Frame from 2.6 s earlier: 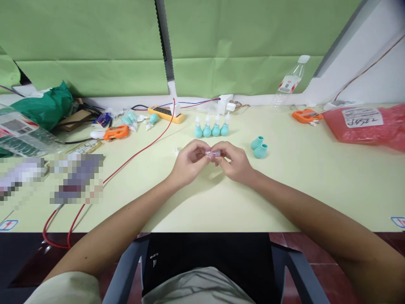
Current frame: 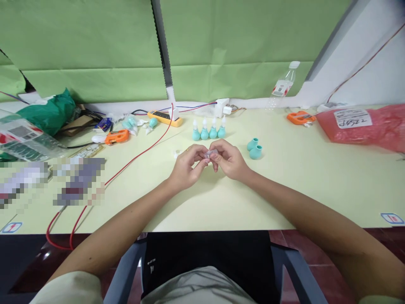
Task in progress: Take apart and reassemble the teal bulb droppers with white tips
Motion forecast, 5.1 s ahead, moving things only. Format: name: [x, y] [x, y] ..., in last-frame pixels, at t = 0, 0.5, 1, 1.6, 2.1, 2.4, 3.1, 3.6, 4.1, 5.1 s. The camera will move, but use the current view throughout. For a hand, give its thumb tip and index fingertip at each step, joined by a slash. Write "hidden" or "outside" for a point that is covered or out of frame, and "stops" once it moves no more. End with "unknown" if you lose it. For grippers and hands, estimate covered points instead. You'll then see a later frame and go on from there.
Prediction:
teal rubber bulb: [252, 144] [252, 144] [252, 144] [251, 139] [224, 158] [224, 158] [220, 163] [219, 163] [218, 165] [228, 153]
clear plastic dropper collar: [211, 155] [206, 151] [204, 162] [206, 163] [207, 164] [207, 162] [210, 160] [211, 161] [210, 161] [230, 140]
left hand: [211, 163]/[209, 154] [206, 155]/[205, 149] [205, 164]/[210, 161] [205, 169]/[209, 162] [207, 171]/[210, 159] [207, 168]/[208, 160] [214, 164]/[210, 158] [215, 166]/[211, 164] [215, 168]/[211, 165] [180, 154]/[186, 148]
right hand: [211, 157]/[210, 153] [211, 155]/[211, 148] [252, 125]/[254, 126] [251, 138]/[254, 135] [226, 160]/[224, 157] [225, 168]/[221, 160] [219, 168]/[220, 168] [213, 166]/[217, 165] [212, 168]/[216, 168] [223, 143]/[223, 150]

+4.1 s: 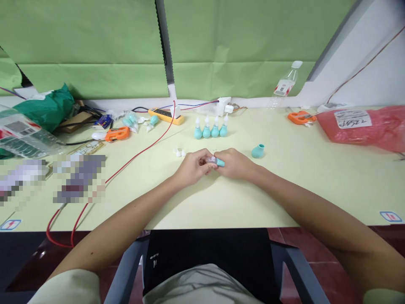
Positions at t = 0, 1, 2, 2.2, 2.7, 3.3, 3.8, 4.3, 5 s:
teal rubber bulb: [221, 163] [232, 151] [222, 158] [221, 159] [233, 144] [222, 146] [222, 145] [228, 150] [225, 150]
clear plastic dropper collar: [213, 160] [233, 138] [213, 155] [213, 155] [227, 142] [217, 144] [217, 144] [227, 143] [224, 143]
white dropper tip: [183, 153] hidden [208, 152] [208, 152] [204, 150] [204, 151] [204, 151] [208, 150] [209, 152]
left hand: [218, 166]/[213, 163] [182, 152]/[189, 146] [207, 153]/[206, 151] [209, 153]/[207, 151] [207, 151]/[203, 148] [206, 152]/[203, 149] [206, 151]/[203, 149] [209, 151]/[208, 149] [209, 152]/[209, 150]
right hand: [214, 166]/[218, 166] [226, 141]/[226, 148] [216, 161]/[222, 164] [216, 162]/[222, 164] [225, 145]/[225, 146] [217, 148]/[221, 152] [217, 147]/[220, 151] [212, 150]/[213, 151] [210, 153]/[214, 151]

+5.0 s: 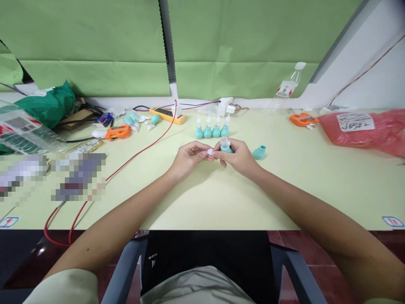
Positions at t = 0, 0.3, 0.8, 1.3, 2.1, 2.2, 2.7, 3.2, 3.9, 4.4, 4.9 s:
teal rubber bulb: [227, 150] [225, 150] [226, 152] [226, 151] [224, 158] [224, 157] [224, 158] [223, 158] [223, 158] [223, 155] [242, 126]
clear plastic dropper collar: [225, 144] [224, 143] [224, 145] [225, 141] [217, 155] [216, 155] [218, 157] [217, 158] [217, 156] [216, 152] [247, 115]
white dropper tip: [210, 152] [210, 153] [211, 154] [213, 152] [209, 153] [210, 153] [213, 156] [214, 156] [213, 155] [210, 147] [250, 110]
left hand: [211, 153]/[211, 151] [212, 153]/[211, 152] [213, 155]/[212, 155] [213, 153]/[213, 152] [209, 151]/[208, 154] [211, 152]/[209, 155] [216, 156]/[209, 160] [217, 156]/[209, 162] [214, 154]/[209, 157] [212, 151]/[211, 147] [215, 169]/[220, 169]
right hand: [212, 154]/[215, 152] [212, 155]/[214, 152] [212, 156]/[215, 153] [215, 152]/[217, 151] [216, 160]/[219, 162] [218, 159]/[219, 163] [219, 156]/[220, 157] [218, 157]/[219, 158] [214, 161]/[221, 166] [214, 159]/[215, 161] [240, 122]/[240, 120]

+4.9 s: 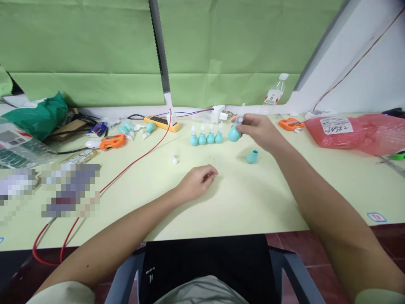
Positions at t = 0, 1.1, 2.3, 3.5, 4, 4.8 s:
teal rubber bulb: [234, 133] [227, 137] stops
teal rubber bulb: [252, 157] [252, 157] [253, 156] [227, 158] stops
clear plastic dropper collar: [239, 123] [229, 130] stops
white dropper tip: [241, 119] [231, 125] stops
white dropper tip: [175, 159] [175, 159] [175, 158] [210, 171] stops
clear plastic dropper collar: [173, 161] [173, 161] [172, 157] [207, 166] stops
left hand: [212, 176]/[216, 175] [212, 180]/[217, 183] [171, 164]/[180, 156] [214, 178]/[216, 166] [203, 153]/[209, 154] [202, 153]/[197, 153]
right hand: [232, 130]/[232, 128] [227, 138]/[228, 132] [258, 154]/[253, 151] [224, 163]/[223, 159] [225, 163]/[223, 156] [213, 172]/[210, 172]

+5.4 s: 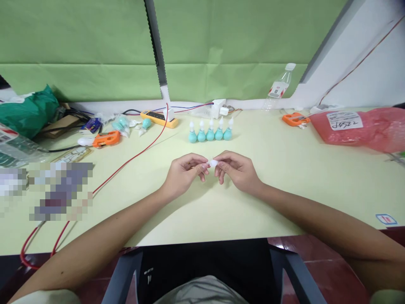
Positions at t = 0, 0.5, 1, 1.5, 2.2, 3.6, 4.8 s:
white dropper tip: [213, 163] [214, 167] [214, 167] [214, 167] [212, 166] [213, 171] [218, 148]
left hand: [210, 166]/[208, 164] [212, 171]/[213, 171] [212, 171]/[213, 172] [209, 173]/[212, 173] [210, 170]/[212, 172] [215, 171]/[212, 173] [205, 162]/[202, 155]
right hand: [220, 164]/[215, 163] [218, 166]/[215, 165] [217, 168]/[215, 166] [217, 167]/[215, 166] [217, 167]/[214, 166] [217, 170]/[216, 170] [219, 148]/[218, 151]

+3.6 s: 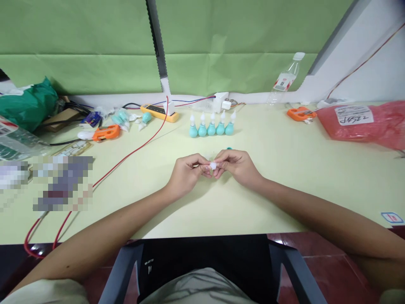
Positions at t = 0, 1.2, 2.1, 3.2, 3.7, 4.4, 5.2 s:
white dropper tip: [213, 165] [218, 142] [206, 156] [205, 155] [205, 156] [200, 151] [194, 144]
clear plastic dropper collar: hidden [204, 159] [204, 159] [204, 159] [204, 159] [201, 156] [197, 152]
left hand: [215, 166]/[212, 168] [205, 157]/[202, 150] [208, 159]/[211, 161] [207, 159]/[212, 159] [206, 160]/[211, 162] [209, 159]/[210, 162] [201, 149]/[201, 143]
right hand: [217, 164]/[216, 165] [220, 142]/[218, 145] [212, 153]/[214, 158] [209, 155]/[211, 160] [210, 156]/[214, 159] [210, 156]/[211, 160] [215, 133]/[219, 139]

